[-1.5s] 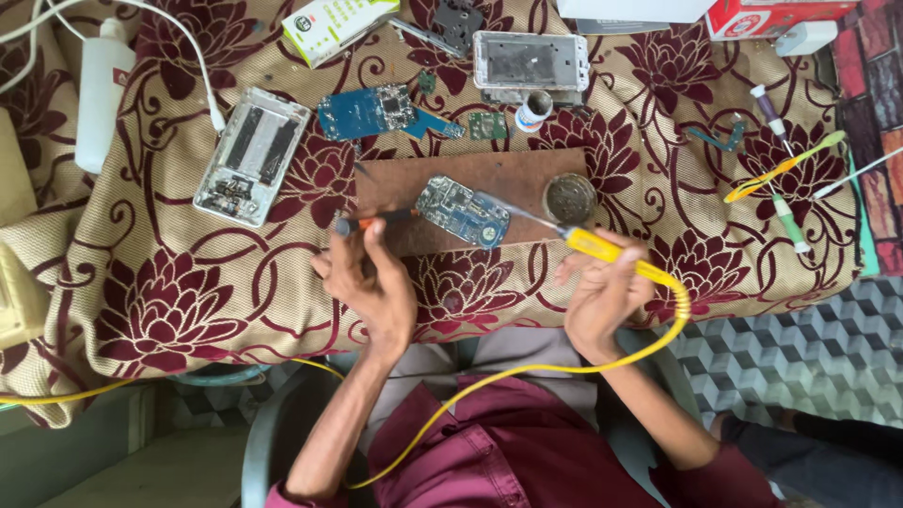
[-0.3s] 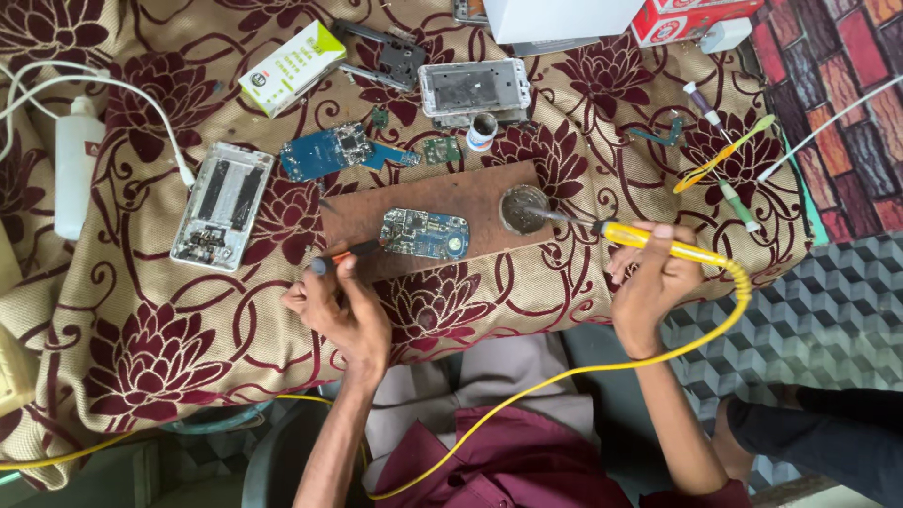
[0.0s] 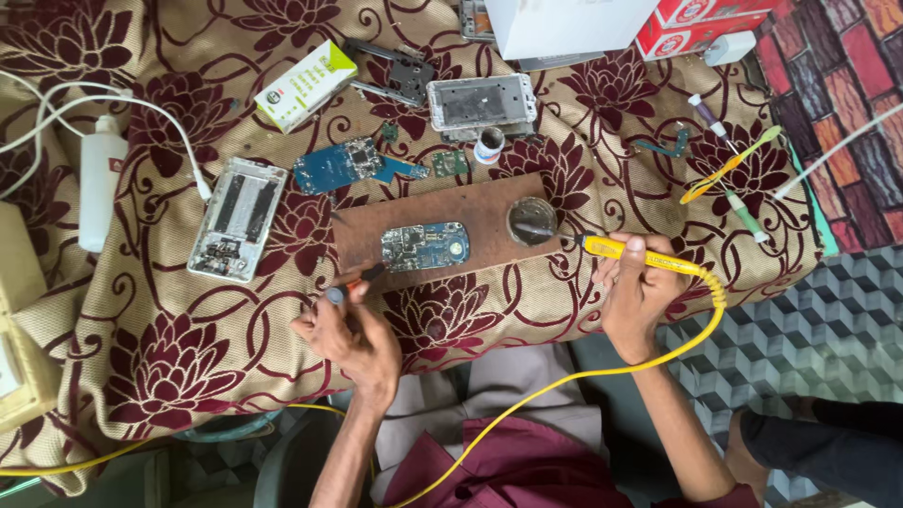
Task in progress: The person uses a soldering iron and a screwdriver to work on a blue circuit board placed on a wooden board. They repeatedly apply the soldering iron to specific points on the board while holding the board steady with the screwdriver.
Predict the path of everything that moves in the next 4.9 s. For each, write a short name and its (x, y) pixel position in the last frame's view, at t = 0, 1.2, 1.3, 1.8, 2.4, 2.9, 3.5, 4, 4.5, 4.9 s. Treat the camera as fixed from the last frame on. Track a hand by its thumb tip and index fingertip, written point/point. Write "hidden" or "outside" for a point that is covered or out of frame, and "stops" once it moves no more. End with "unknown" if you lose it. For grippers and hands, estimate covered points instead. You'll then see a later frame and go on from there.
yellow soldering iron: (607, 247) (606, 237) (607, 234) (620, 238) (567, 290) (574, 292) (549, 282) (557, 276) (547, 279) (544, 282)
black and orange screwdriver: (353, 284) (355, 290) (355, 291) (349, 291) (385, 286) (390, 277) (374, 268) (372, 266) (359, 276) (350, 274)
rounded blue circuit board: (425, 246) (425, 246) (425, 246) (425, 246) (444, 245) (438, 241) stops
left hand: (350, 293)/(359, 286) (351, 298)/(362, 296) (351, 298)/(362, 296) (348, 291)/(350, 287) (386, 289)/(392, 282) (390, 279)/(395, 283) (375, 271)/(376, 263) (372, 271)/(375, 263) (356, 275)/(360, 279) (343, 277)/(342, 264)
right hand: (632, 239)/(614, 245) (633, 221)/(610, 229) (631, 220)/(610, 230) (652, 226)/(631, 234) (605, 293)/(576, 279) (614, 294)/(583, 283) (578, 284)/(561, 273) (587, 275)/(567, 268) (577, 278)/(557, 270) (573, 282)/(554, 272)

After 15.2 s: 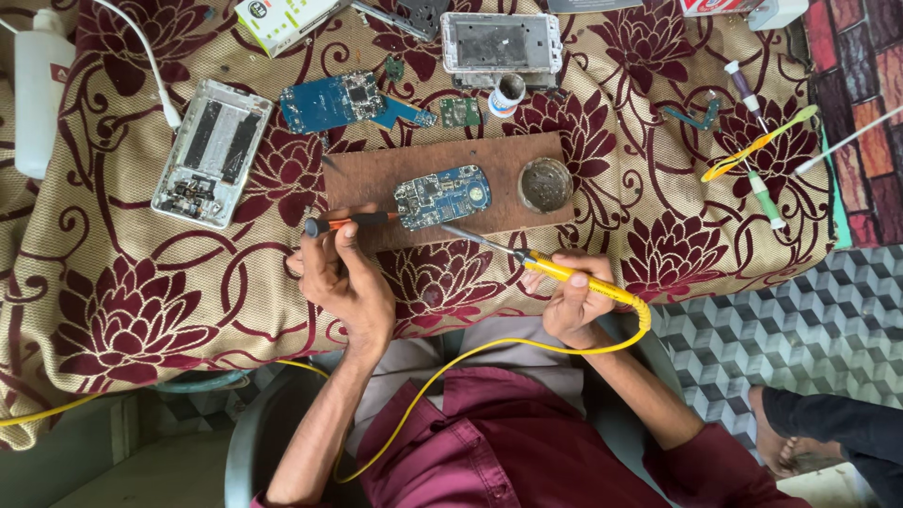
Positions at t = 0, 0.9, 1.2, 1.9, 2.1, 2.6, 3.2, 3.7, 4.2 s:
right hand: (573, 278)/(562, 259) (576, 268)/(566, 252) (574, 271)/(565, 256) (577, 284)/(570, 264) (573, 284)/(570, 265) (568, 281)/(565, 264) (564, 291)/(561, 265) stops

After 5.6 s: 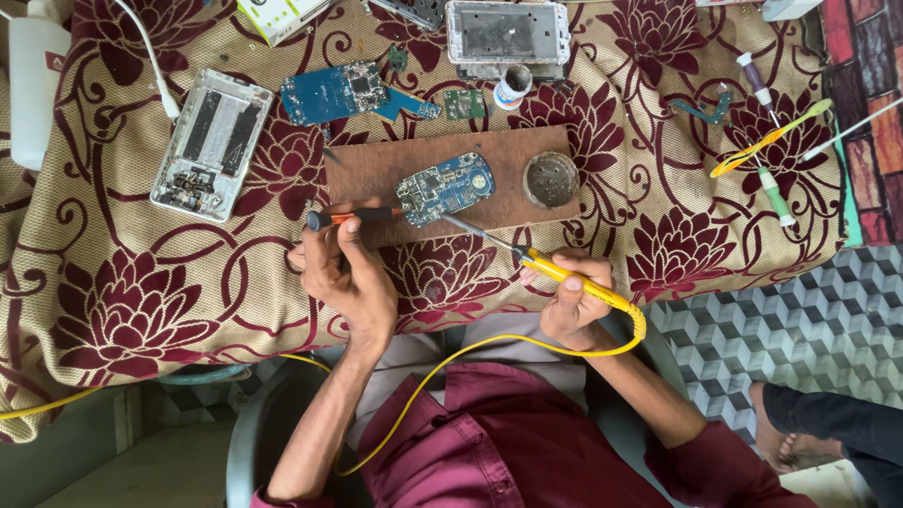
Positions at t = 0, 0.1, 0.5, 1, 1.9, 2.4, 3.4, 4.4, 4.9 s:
yellow soldering iron: (545, 265) (544, 267) (543, 263) (553, 255) (556, 246) (544, 249) (536, 247) (629, 248) (637, 252)
black and orange screwdriver: (350, 216) (348, 217) (350, 216) (352, 219) (352, 214) (354, 214) (352, 213) (363, 213) (417, 196)
left hand: (346, 218)/(346, 207) (345, 219)/(345, 208) (346, 219)/(348, 212) (347, 219)/(350, 214) (348, 217)/(353, 210) (352, 216)/(357, 213) (349, 217)/(353, 210) (362, 221)/(363, 209) (414, 207)/(424, 208)
right hand: (565, 283)/(561, 264) (568, 280)/(566, 261) (573, 270)/(562, 255) (589, 256)/(568, 246) (591, 248)/(569, 237) (580, 250)/(560, 239) (567, 248)/(550, 237) (673, 255)/(639, 238) (683, 262)/(652, 247)

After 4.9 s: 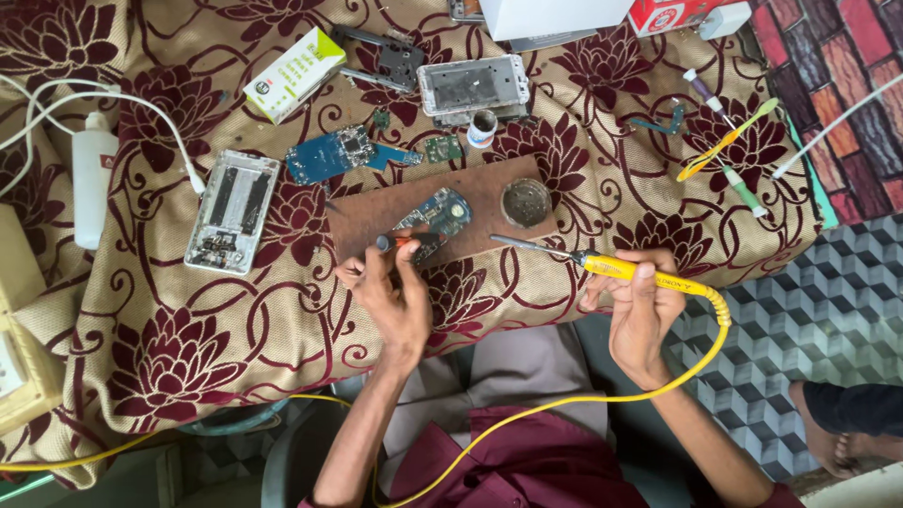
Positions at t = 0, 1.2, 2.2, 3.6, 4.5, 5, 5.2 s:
yellow soldering iron: (608, 265) (611, 223) (603, 218) (560, 270) (538, 275) stops
black and orange screwdriver: (405, 240) (357, 250) (346, 250) stops
rounded blue circuit board: (433, 222) (408, 230) stops
left hand: (403, 249)/(412, 250) (357, 257)/(362, 258) (349, 251)/(352, 246) (352, 254)/(360, 252) (345, 252)/(349, 248) stops
right hand: (649, 269)/(622, 259) (644, 213)/(622, 221) (636, 200)/(611, 213) (595, 266)/(573, 259) (562, 283)/(552, 273) stops

